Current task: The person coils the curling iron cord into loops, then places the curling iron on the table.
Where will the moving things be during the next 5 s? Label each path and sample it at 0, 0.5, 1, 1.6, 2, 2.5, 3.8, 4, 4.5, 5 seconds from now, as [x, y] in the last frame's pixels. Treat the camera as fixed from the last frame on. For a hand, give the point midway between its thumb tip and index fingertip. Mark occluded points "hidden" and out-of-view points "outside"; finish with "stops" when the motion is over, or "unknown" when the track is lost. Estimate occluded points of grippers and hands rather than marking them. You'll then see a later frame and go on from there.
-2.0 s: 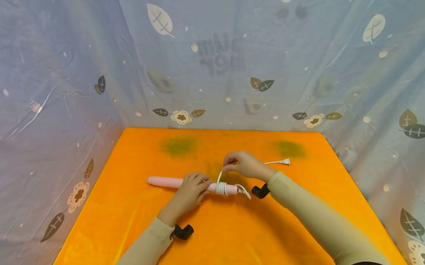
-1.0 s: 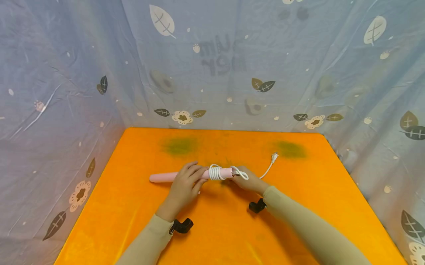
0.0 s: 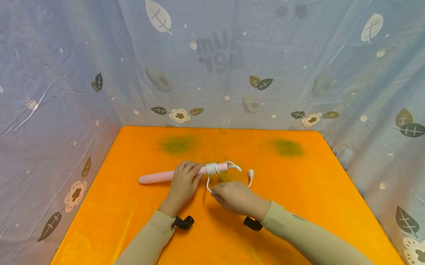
pink curling iron with white cord: [184, 174] [185, 176] [188, 182] [194, 189] [195, 188] [192, 176] [185, 175] [185, 177] [185, 182] [186, 189]
left hand: [205, 170] [205, 174] [209, 185] [214, 193] [214, 192] [208, 177] [205, 172] [206, 175] [207, 183] [207, 192]
right hand: [218, 198] [215, 191] [221, 172] [225, 162] [228, 162] [227, 167] [215, 191] [215, 188] [219, 182] [222, 168]

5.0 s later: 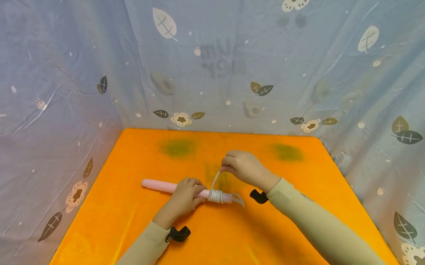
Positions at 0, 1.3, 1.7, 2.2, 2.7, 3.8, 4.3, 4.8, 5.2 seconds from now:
pink curling iron with white cord: [187, 191] [192, 180] [191, 180] [186, 178] [187, 181] [193, 193] [198, 192] [194, 182] [193, 175]
left hand: [207, 195] [208, 181] [208, 179] [205, 175] [206, 179] [212, 197] [213, 197] [210, 183] [212, 170]
right hand: [223, 171] [217, 181] [222, 186] [216, 198] [212, 193] [222, 190] [219, 184] [215, 188] [211, 180]

